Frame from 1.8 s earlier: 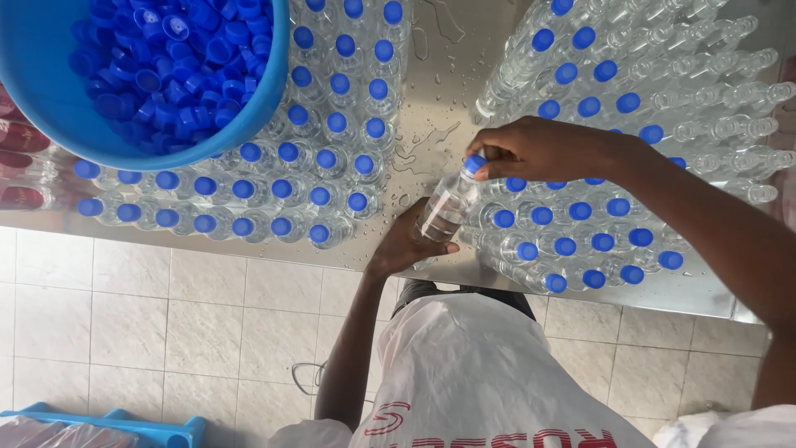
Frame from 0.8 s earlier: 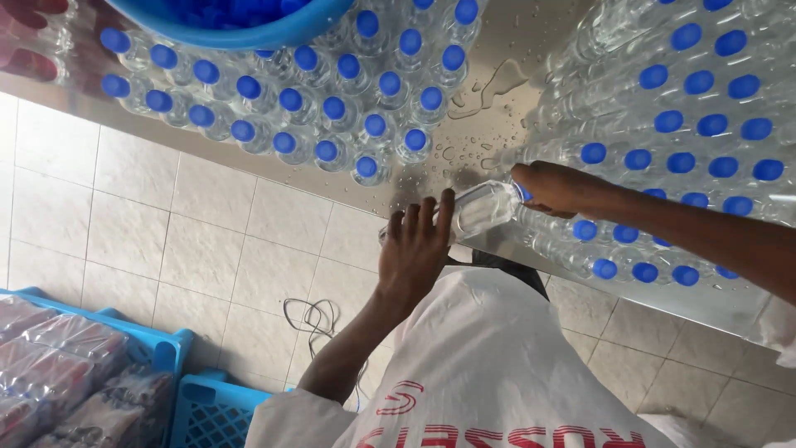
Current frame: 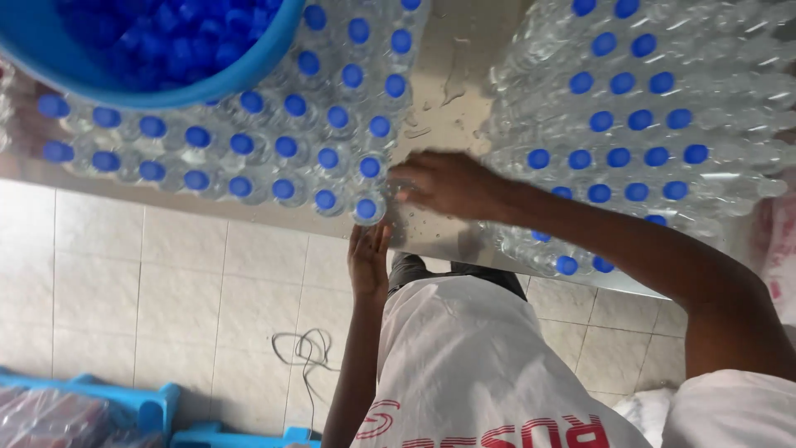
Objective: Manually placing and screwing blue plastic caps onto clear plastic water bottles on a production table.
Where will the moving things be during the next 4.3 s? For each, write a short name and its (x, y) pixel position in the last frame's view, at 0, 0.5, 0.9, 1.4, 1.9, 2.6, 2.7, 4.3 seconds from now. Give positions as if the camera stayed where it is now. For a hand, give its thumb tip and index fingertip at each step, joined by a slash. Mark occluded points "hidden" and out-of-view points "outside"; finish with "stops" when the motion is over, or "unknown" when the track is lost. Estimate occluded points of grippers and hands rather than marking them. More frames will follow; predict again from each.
clear water bottle with blue cap: hidden (529, 55) (490, 133) (459, 146) (487, 181) (487, 148) (494, 115) hidden
left hand: (372, 236)/(363, 218) (442, 180)/(446, 174) (500, 180)/(464, 121) (476, 175)/(460, 157) (491, 222)/(485, 176) (469, 191)/(464, 127) (475, 155)/(465, 87) (453, 224)/(450, 186)
right hand: (405, 191)/(393, 172) (534, 29)/(558, 23) (513, 89)/(510, 75) (521, 103)/(499, 84) (514, 122)/(545, 154) (524, 119)/(524, 113) (513, 63)/(508, 85) outside

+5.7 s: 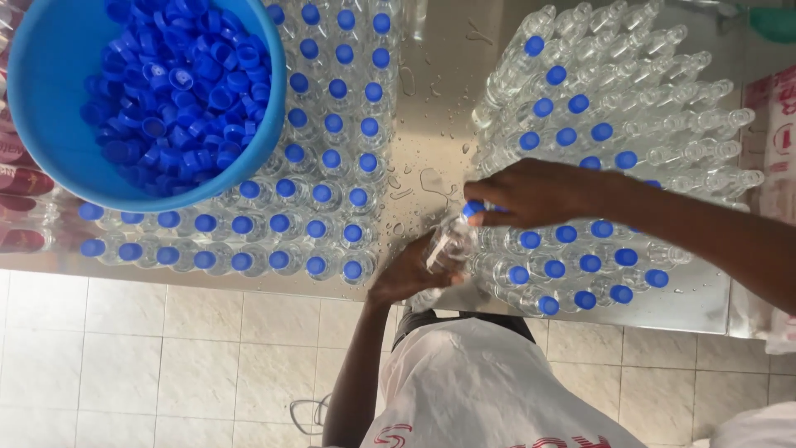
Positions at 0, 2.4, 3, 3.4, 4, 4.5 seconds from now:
clear water bottle with blue cap: (450, 246) outside stops
clear water bottle with blue cap: hidden (438, 186) (437, 203) (439, 213) (455, 255) (454, 279)
left hand: (467, 286)/(463, 245) (443, 219)/(429, 197) (446, 218)/(440, 210) (437, 250)/(441, 227) (447, 287)/(455, 255) (430, 315)/(463, 297)

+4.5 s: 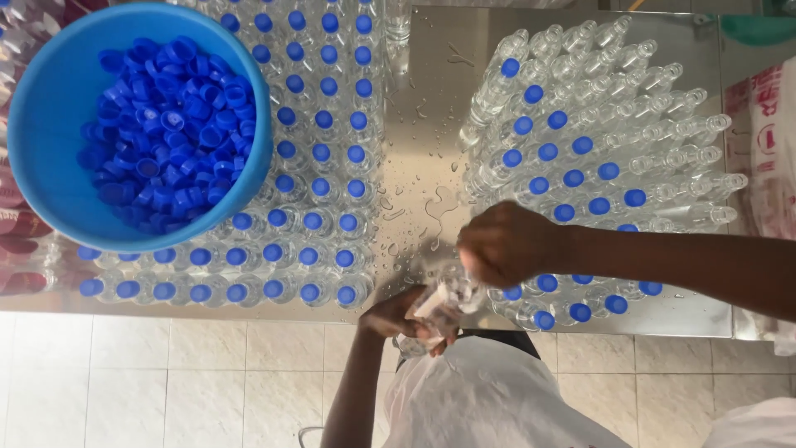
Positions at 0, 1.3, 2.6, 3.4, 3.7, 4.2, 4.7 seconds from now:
clear water bottle with blue cap: (443, 302) hidden (392, 41) (392, 41) (392, 41) hidden hidden
clear water bottle with blue cap: hidden (482, 279) (444, 260) (433, 214) (407, 138) (401, 99) (395, 60)
left hand: (426, 336)/(459, 315) (452, 277)/(473, 242) (444, 311)/(449, 261) (430, 244)/(400, 199) (449, 246)/(416, 201) (465, 291)/(455, 250) (454, 276)/(442, 239)

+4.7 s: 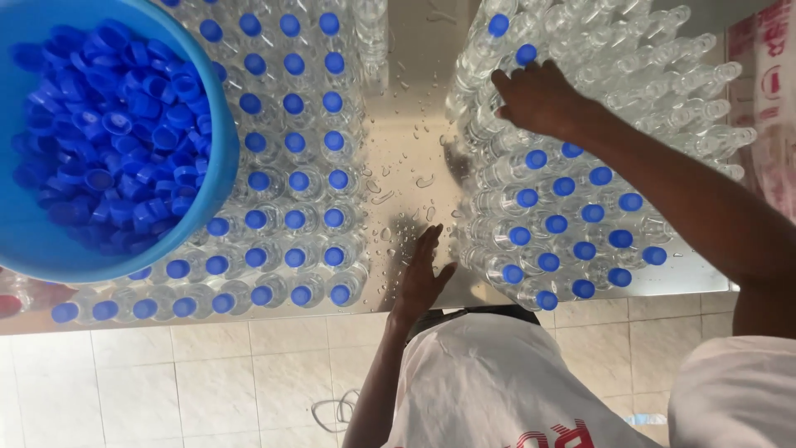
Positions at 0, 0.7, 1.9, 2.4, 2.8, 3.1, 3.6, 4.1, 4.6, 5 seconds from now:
clear water bottle with blue cap: (485, 109) (411, 221) (441, 286) (439, 319) (437, 211) (394, 126) (373, 60) stops
clear water bottle with blue cap: (478, 59) (478, 59) (478, 59) (478, 59) (478, 59) (478, 59) (463, 87) (449, 115) (420, 230) (407, 235)
left hand: (453, 263)/(437, 226) (434, 232)/(410, 217) (430, 320)/(455, 281) (426, 335)/(459, 319) (443, 233)/(409, 195) (439, 237)/(393, 201) (441, 268)/(415, 237) (442, 251)/(421, 219) (441, 246)/(423, 224) (433, 234)/(415, 223)
right hand: (497, 115)/(500, 83) (451, 156)/(449, 137) (482, 264)/(466, 240) (477, 274)/(486, 262) (438, 165)/(473, 183) (383, 110)/(390, 95) (369, 29)/outside (456, 92)/(467, 78) (444, 176)/(436, 145) (448, 190)/(443, 179)

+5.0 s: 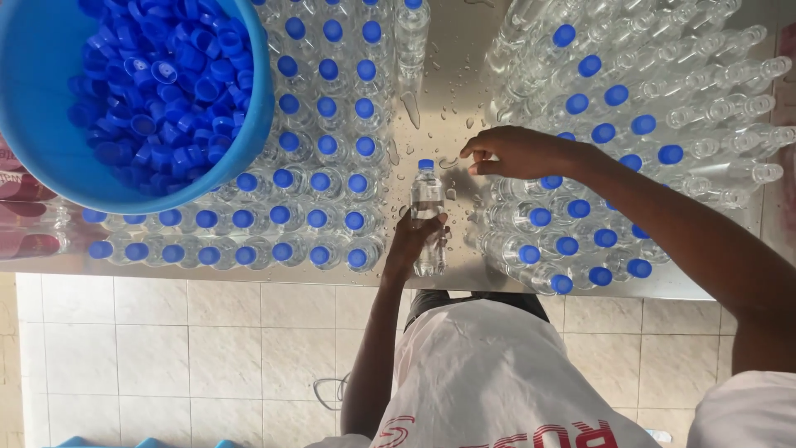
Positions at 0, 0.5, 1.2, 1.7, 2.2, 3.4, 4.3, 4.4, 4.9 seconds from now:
clear water bottle with blue cap: (428, 212) (437, 209) (476, 241) (455, 285) (452, 297) (406, 63) stops
clear water bottle with blue cap: hidden hidden hidden hidden hidden hidden (469, 202) (462, 207) (450, 212)
left hand: (454, 212)/(436, 202) (462, 223)/(450, 199) (478, 278)/(476, 225) (451, 314)/(487, 273) (455, 327)/(480, 311) (472, 251)/(451, 211) (491, 235)/(458, 174) (482, 238)/(456, 184) (468, 228)/(456, 202)
right hand: (473, 169)/(469, 159) (460, 165)/(443, 155) (491, 196)/(551, 218) (496, 255)/(504, 228) (501, 259)/(505, 242) (457, 91)/(459, 63) (493, 191)/(478, 162) (493, 187)/(475, 161) (490, 161)/(470, 146)

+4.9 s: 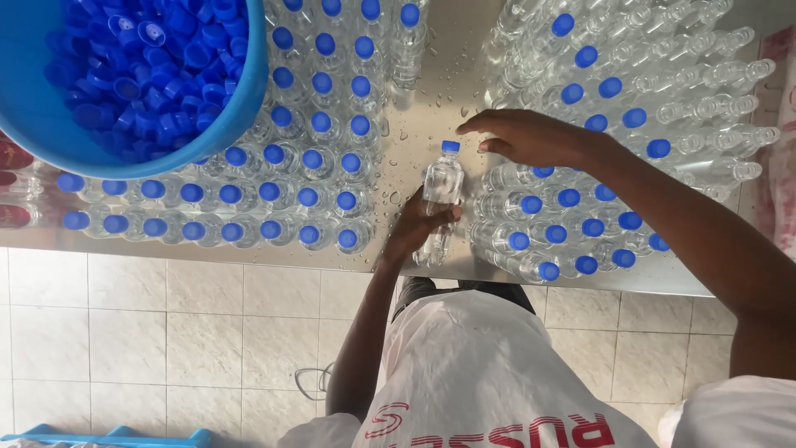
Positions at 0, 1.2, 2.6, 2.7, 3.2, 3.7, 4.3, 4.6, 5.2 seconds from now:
clear water bottle with blue cap: (442, 197) (452, 243) (407, 96) (398, 87) stops
clear water bottle with blue cap: (517, 179) (517, 179) (517, 179) (517, 179) (512, 183) (469, 182) (432, 190) (447, 199) (457, 241)
left hand: (459, 214)/(448, 188) (456, 282)/(475, 234) (449, 194)/(416, 153) (452, 209)/(424, 169) (450, 220)/(434, 181) (480, 217)/(460, 159) (451, 212)/(436, 190) (459, 235)/(449, 195) (452, 272)/(475, 241)
right hand: (484, 145)/(464, 130) (494, 220)/(485, 197) (402, 82)/(411, 66) (393, 71)/(401, 56) (534, 178)/(533, 162) (485, 158)/(479, 135) (456, 144)/(440, 134) (460, 148)/(478, 157) (487, 182)/(506, 187)

